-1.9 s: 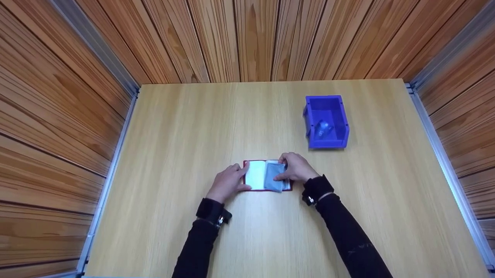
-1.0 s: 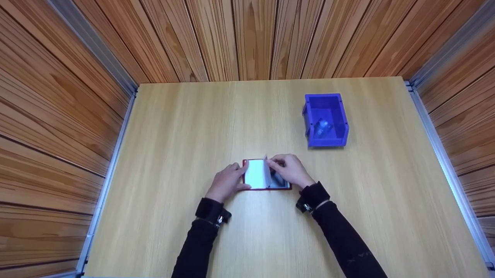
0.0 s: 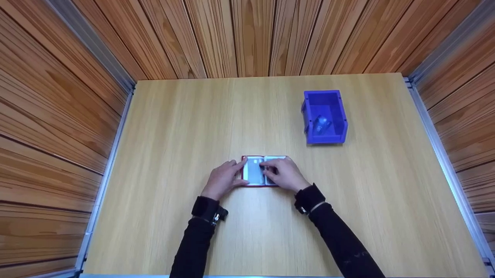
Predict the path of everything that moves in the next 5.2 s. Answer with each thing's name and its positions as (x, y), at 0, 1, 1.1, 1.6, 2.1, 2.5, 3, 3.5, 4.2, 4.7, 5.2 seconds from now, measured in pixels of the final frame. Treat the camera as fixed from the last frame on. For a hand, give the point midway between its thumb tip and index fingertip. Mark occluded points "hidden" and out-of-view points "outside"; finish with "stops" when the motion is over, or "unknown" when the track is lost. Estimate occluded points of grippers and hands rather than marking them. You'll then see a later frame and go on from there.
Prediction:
plain black chip card: (255, 171) (256, 171) (256, 171) (256, 171) (256, 171) (256, 171) (256, 171) (256, 171) (266, 169) (271, 168) (270, 168)
right hand: (265, 169) (275, 160) (274, 160) (275, 161) (271, 169) (268, 172) (266, 172) (267, 172) (276, 170) (282, 169) (282, 169)

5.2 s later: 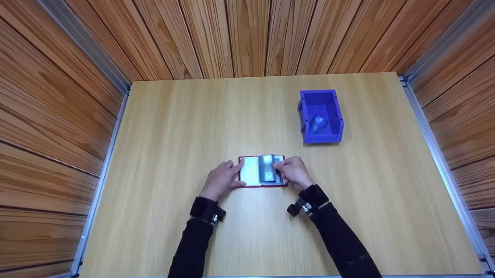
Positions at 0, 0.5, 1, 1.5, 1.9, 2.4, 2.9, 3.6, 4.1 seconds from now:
plain black chip card: (267, 168) (277, 153) (303, 128) (325, 119) (324, 119) (320, 122) stops
right hand: (279, 169) (290, 154) (315, 130) (336, 121) (335, 121) (330, 123) (326, 129) stops

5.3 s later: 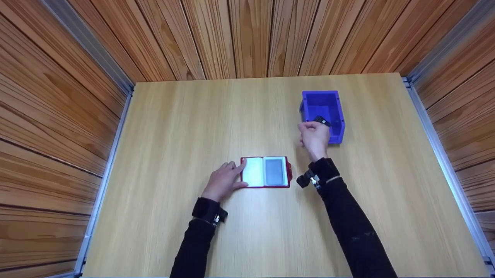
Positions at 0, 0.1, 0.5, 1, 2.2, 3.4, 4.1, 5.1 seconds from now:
black VIP card: (274, 172) (274, 172) (274, 172) (274, 172) (274, 172) (274, 171) (265, 171) (252, 171)
right hand: (302, 126) (296, 130) (278, 157) (276, 171) (277, 172) (280, 163) (270, 161) (264, 169)

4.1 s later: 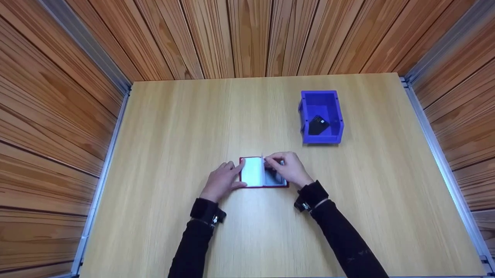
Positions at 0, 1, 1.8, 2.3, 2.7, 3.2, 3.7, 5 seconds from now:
black VIP card: (264, 171) (251, 171) (251, 172) (250, 172) (251, 171) (253, 172) (258, 172) (268, 169)
right hand: (269, 161) (263, 169) (269, 171) (262, 175) (262, 175) (264, 175) (268, 174) (280, 171)

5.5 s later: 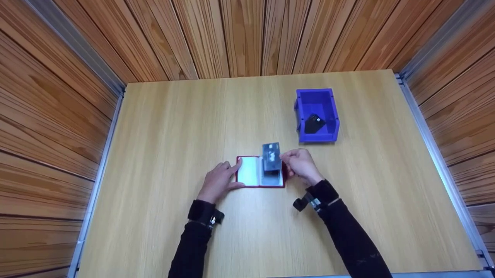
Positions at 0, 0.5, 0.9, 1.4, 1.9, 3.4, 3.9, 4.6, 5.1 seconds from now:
black VIP card: (271, 157) (302, 125) (319, 115) (326, 119) (318, 120) (314, 125) stops
right hand: (284, 159) (313, 128) (330, 119) (334, 122) (326, 125) (324, 124) (316, 119) (292, 132) (279, 148)

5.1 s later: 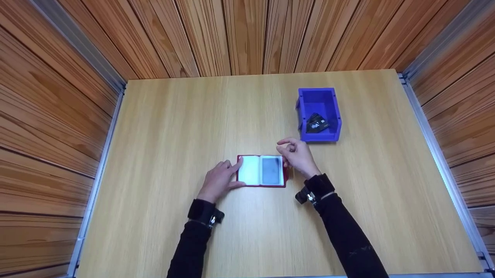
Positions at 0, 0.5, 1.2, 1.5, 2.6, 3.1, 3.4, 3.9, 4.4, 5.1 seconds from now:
right hand: (280, 147) (272, 165) (272, 170) (272, 171) (276, 169) (278, 165) (279, 164) (266, 163) (263, 171) (264, 170)

